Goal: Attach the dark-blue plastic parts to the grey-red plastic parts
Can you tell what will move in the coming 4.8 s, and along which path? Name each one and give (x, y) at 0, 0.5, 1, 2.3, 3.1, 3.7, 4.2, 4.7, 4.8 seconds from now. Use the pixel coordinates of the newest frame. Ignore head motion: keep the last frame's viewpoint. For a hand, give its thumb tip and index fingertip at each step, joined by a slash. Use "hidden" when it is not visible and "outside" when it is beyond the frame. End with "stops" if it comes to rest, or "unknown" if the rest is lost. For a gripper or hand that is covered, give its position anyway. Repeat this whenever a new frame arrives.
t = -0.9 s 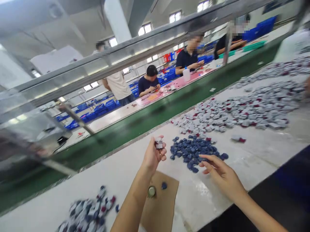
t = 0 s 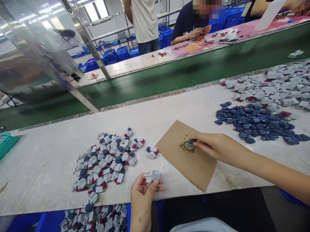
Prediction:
grey-red plastic part: (153, 176) (165, 166) (179, 164) hidden hidden hidden hidden hidden hidden
dark-blue plastic part: (192, 141) (189, 144) (189, 154) hidden hidden hidden hidden hidden hidden
grey-red plastic part: (295, 54) (295, 54) (295, 54) (295, 54) (295, 54) (263, 65) (203, 86) (205, 118) (203, 118)
left hand: (160, 176)/(156, 174) (171, 168)/(166, 167) (187, 166)/(179, 163) unknown
right hand: (196, 143)/(188, 140) (194, 144)/(189, 146) (192, 154)/(188, 153) (217, 140)/(215, 181) (220, 109)/(195, 130) unknown

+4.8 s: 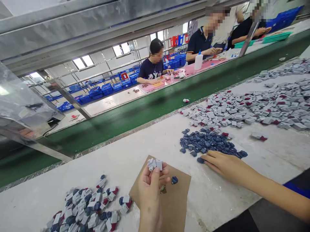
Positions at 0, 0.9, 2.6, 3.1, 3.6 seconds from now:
grey-red plastic part: (155, 165) (128, 196) hidden hidden hidden
dark-blue plastic part: (201, 160) (159, 180) hidden hidden hidden
grey-red plastic part: (186, 101) (186, 101) (164, 111) (165, 176) hidden
left hand: (159, 163)/(160, 161) (133, 196)/(135, 192) unknown
right hand: (206, 160)/(202, 160) (161, 181)/(156, 180) (150, 112)/(151, 111) (158, 166)/(149, 156) (197, 146)/(197, 146)

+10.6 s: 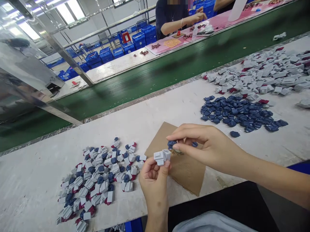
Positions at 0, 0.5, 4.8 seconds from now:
dark-blue plastic part: (171, 144) (169, 152) hidden
left hand: (168, 159)/(163, 155) (170, 162)/(164, 157) (195, 104)/(189, 110)
right hand: (176, 144)/(166, 142) (176, 150)/(164, 154) (200, 109)/(186, 108)

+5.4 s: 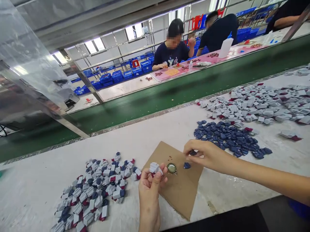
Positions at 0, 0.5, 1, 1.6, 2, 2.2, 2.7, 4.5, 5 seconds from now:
grey-red plastic part: (155, 169) (149, 173) (149, 174) (148, 176) (150, 176) (150, 176) (152, 179) hidden hidden
dark-blue plastic part: (193, 153) (188, 168) (184, 184) (176, 172) (171, 168) (169, 167) (156, 168) hidden hidden
dark-blue plastic part: hidden hidden hidden hidden hidden hidden hidden (222, 146) (228, 141)
left hand: (161, 169)/(156, 167) (151, 174)/(149, 174) (152, 176)/(149, 174) (151, 177)/(151, 174) (152, 177)/(150, 173) (152, 177)/(149, 172) (157, 180)/(153, 176) unknown
right hand: (189, 157)/(184, 158) (191, 200)/(184, 196) (184, 189)/(173, 179) (179, 175)/(169, 170) (179, 169)/(168, 166) (174, 168)/(170, 173) (159, 170)/(155, 169) (223, 147)/(221, 147) (214, 146)/(211, 147)

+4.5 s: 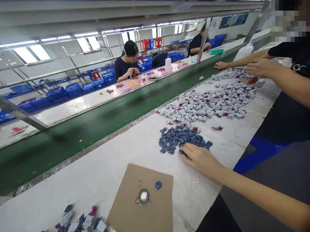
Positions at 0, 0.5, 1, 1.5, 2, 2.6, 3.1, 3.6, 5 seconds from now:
grey-red plastic part: hidden hidden (166, 107) (164, 118) outside outside outside outside hidden
dark-blue plastic part: (183, 152) (185, 148) (189, 143) (211, 159) (154, 199) (142, 200) outside outside hidden
right hand: (184, 154)/(182, 153) (177, 154)/(175, 157) (189, 146)/(186, 143) (209, 161)/(208, 154) (155, 201)/(151, 199) (146, 200)/(140, 199) outside outside (167, 93)/(168, 92)

